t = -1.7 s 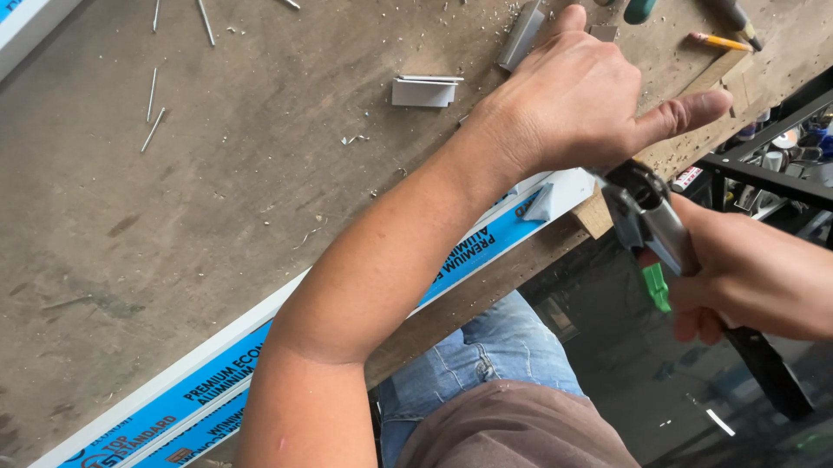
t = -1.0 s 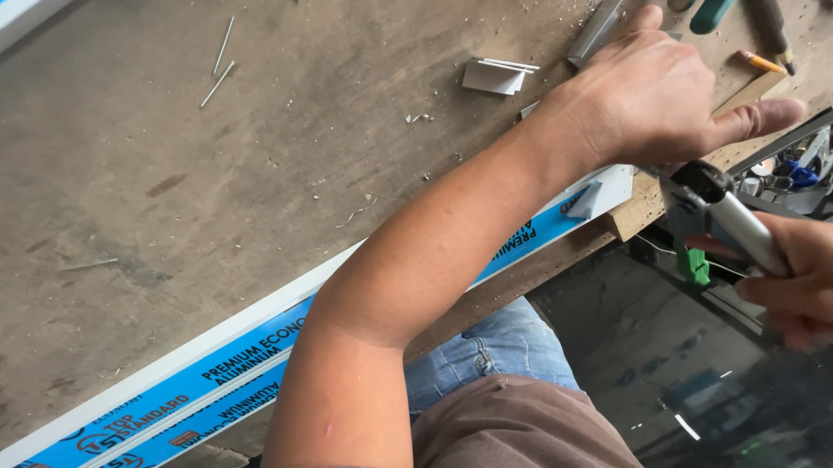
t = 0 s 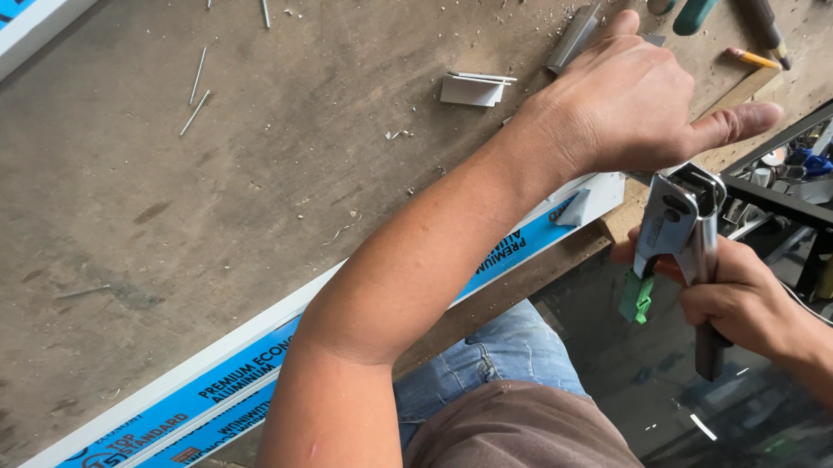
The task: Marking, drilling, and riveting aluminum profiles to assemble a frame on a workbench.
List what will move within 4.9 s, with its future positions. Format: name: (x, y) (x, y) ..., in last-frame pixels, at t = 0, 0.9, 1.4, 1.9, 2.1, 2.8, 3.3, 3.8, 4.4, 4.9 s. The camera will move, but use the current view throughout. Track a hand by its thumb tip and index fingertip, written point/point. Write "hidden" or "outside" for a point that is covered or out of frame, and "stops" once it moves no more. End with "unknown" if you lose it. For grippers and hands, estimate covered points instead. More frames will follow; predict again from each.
hand rivet gun with green and black grips: (677, 247) (673, 242) (681, 228) (669, 224) (670, 232) (675, 240) (656, 219) (644, 209) outside outside
left hand: (774, 114)/(630, 167) (774, 116)/(623, 159) (773, 120)/(627, 161) (771, 124)/(623, 160) (767, 125)/(620, 158) (773, 119)/(613, 153) (759, 127)/(598, 148) (753, 123)/(599, 154) (752, 140)/(605, 153) outside
right hand: (693, 317)/(632, 251) (673, 296)/(628, 259) (628, 240)/(700, 264) (633, 253)/(667, 248) (669, 275)/(699, 274) (702, 320)/(624, 256) (626, 252)/(678, 268) (624, 243)/(662, 253) (820, 258)/(797, 305) outside

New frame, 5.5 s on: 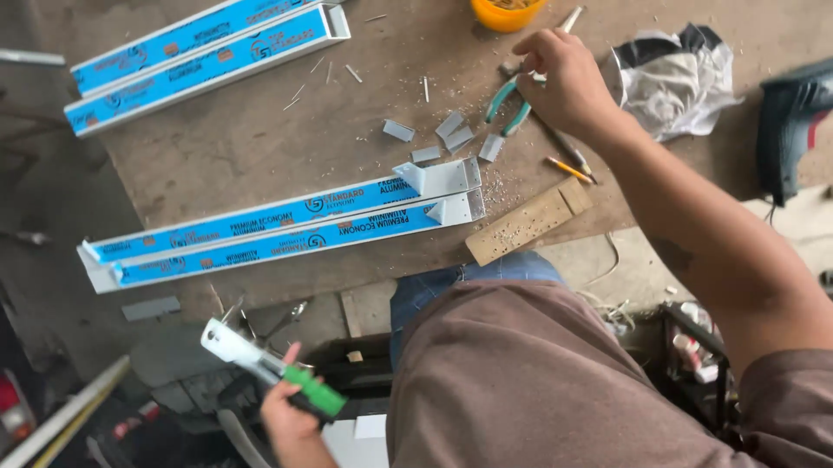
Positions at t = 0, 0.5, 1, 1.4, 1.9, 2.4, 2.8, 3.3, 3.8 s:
hand rivet gun with green and black grips: (267, 368) (302, 425) (212, 282) (298, 279) (309, 297) (306, 295) (314, 302) (320, 298) (393, 108)
blind rivet: hidden hidden hidden hidden hidden (192, 281) (261, 181) (325, 87) (372, 17)
left hand: (295, 388)/(297, 345) (319, 463)/(328, 443) (277, 369)/(267, 339) (314, 395)/(324, 370) (307, 397)/(324, 381) (304, 393)/(316, 381) (300, 397)/(318, 383) (337, 387)/(347, 373) (366, 295)/(379, 257)
right hand: (532, 77)/(518, 53) (472, 68)/(468, 69) outside outside (319, 128)/(306, 143) (203, 290)/(184, 271) (223, 294)/(150, 291) (350, 353)/(337, 308) (359, 152)/(399, 113)

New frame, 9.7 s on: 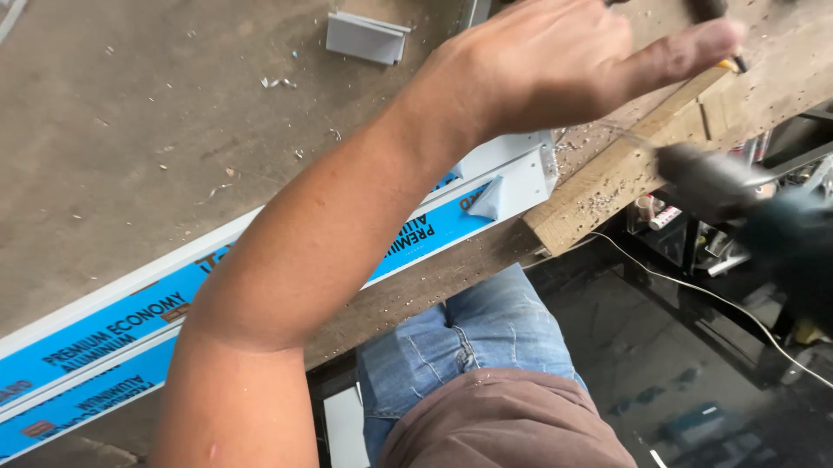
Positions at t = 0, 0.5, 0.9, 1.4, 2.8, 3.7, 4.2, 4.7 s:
hand rivet gun with green and black grips: hidden outside outside outside (608, 251) (598, 219) (593, 205) (609, 234)
left hand: (602, 56)/(730, 45) (752, 173)/(592, 152) (384, 317)/(409, 181) (356, 234)/(367, 198) (625, 40)/(565, 99) (612, 28)/(537, 141) (616, 49)/(534, 131) (623, 65)/(543, 122)

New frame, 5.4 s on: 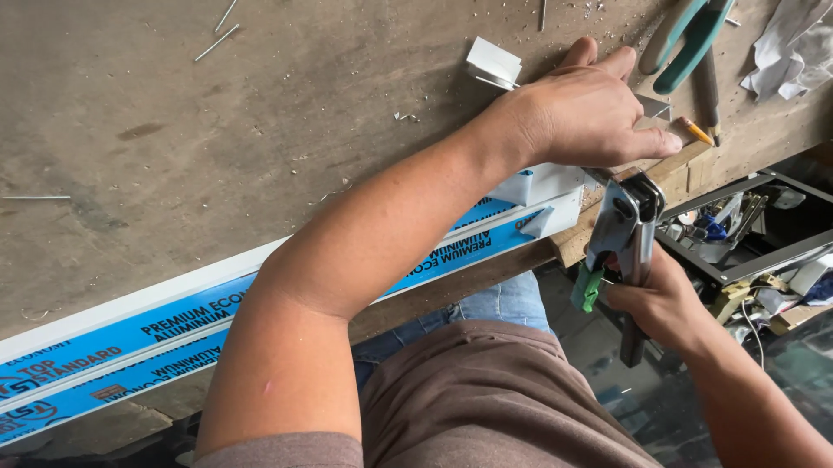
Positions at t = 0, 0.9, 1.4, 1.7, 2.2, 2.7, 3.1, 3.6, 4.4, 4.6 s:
hand rivet gun with green and black grips: (625, 241) (628, 220) (626, 242) (634, 232) (624, 241) (625, 232) (628, 229) (688, 239) (808, 120) outside
left hand: (684, 142)/(610, 152) (685, 147)/(600, 171) (697, 140)/(597, 161) (697, 144)/(601, 165) (693, 149)/(608, 161) (693, 151)/(612, 155) (693, 144)/(607, 163) (742, 121)/(720, 106) (545, 270)/(563, 204) (537, 244)/(553, 195)
right hand: (606, 298)/(597, 265) (588, 232)/(626, 261) (615, 292)/(611, 275) (610, 263)/(632, 275) (623, 304)/(609, 272) (586, 247)/(621, 275) (584, 236)/(637, 267) (630, 252)/(628, 275) (756, 141)/(794, 111) (744, 130)/(776, 101)

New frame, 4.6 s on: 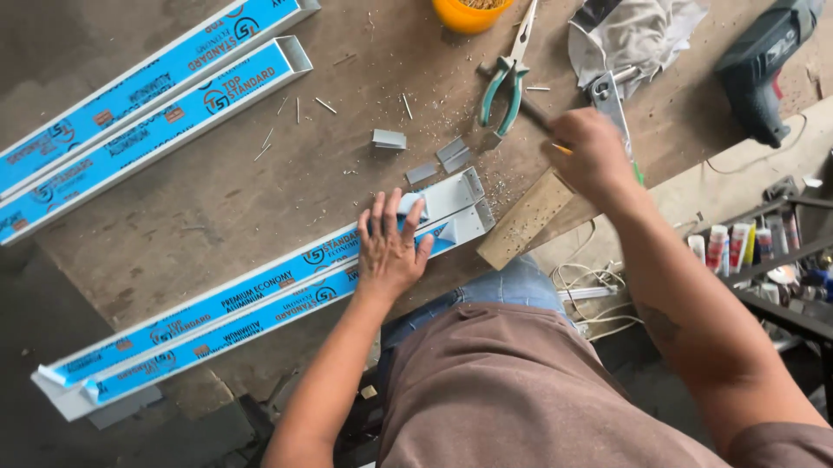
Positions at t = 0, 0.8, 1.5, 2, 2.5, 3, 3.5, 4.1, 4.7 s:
aluminum profile with blue film: (280, 315) (280, 315) (280, 315) (280, 315) (285, 294) (319, 271) stops
small aluminum angle bracket: (450, 149) (482, 117) (455, 188) (453, 184) (457, 209) (459, 220) (460, 222) (453, 213) (451, 207)
left hand: (429, 237)/(421, 200) (426, 225)/(424, 199) (440, 165)/(446, 173) (394, 193)/(394, 156) (458, 192)/(467, 195) (474, 192)/(453, 208) (474, 193)/(443, 209) (473, 188)/(445, 202) (466, 181)/(439, 196)
right hand: (546, 146)/(552, 125) (493, 117)/(506, 117) (462, 205)/(473, 201) (460, 197)/(465, 198) (454, 231)/(463, 227) (460, 232)/(459, 223) (457, 231)/(470, 235) (517, 203)/(517, 188) (466, 234)/(473, 216)

